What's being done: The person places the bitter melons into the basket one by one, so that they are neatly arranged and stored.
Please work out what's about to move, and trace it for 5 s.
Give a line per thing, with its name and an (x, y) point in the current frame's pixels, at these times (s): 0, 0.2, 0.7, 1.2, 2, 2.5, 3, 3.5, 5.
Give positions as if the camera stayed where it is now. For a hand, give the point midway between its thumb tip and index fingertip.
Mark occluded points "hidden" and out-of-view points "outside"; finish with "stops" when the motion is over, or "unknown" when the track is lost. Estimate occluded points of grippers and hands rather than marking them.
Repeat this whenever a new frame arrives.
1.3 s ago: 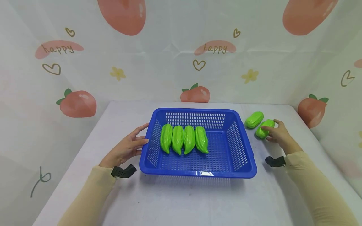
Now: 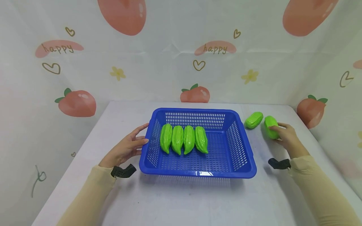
green bitter melon: (271, 127) (273, 125) (272, 116) (260, 109) (239, 107) (228, 114) (219, 126) (216, 133) (212, 141)
right hand: (274, 125) (272, 122) (272, 111) (266, 105) (243, 100) (230, 104) (219, 114) (214, 121) (210, 130)

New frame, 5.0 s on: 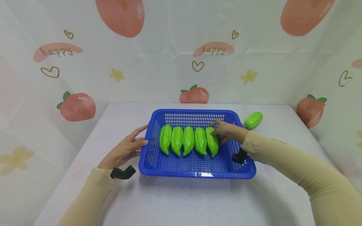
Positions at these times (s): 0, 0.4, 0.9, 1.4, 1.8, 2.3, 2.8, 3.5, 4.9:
right hand: (209, 130) (209, 130) (209, 130) (209, 131) (211, 129) (212, 119) (226, 103) (260, 94) (258, 117)

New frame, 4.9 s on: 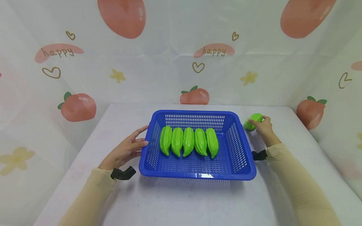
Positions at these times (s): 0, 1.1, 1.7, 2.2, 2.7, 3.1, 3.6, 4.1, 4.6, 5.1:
green bitter melon: (253, 122) (255, 122) (259, 119) (263, 116) (265, 108) (262, 104) (254, 104) (241, 115) (231, 128) (228, 135)
right hand: (258, 118) (259, 121) (265, 116) (269, 109) (273, 99) (273, 95) (263, 95) (248, 102) (235, 115) (229, 123)

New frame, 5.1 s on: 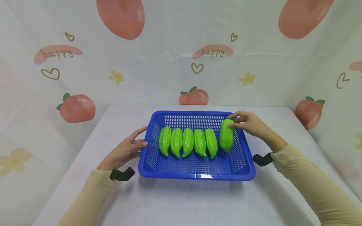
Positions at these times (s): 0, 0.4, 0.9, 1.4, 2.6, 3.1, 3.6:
green bitter melon: (227, 136) (227, 138) (226, 139) (225, 140) (224, 141) stops
right hand: (228, 123) (226, 126) (225, 128) stops

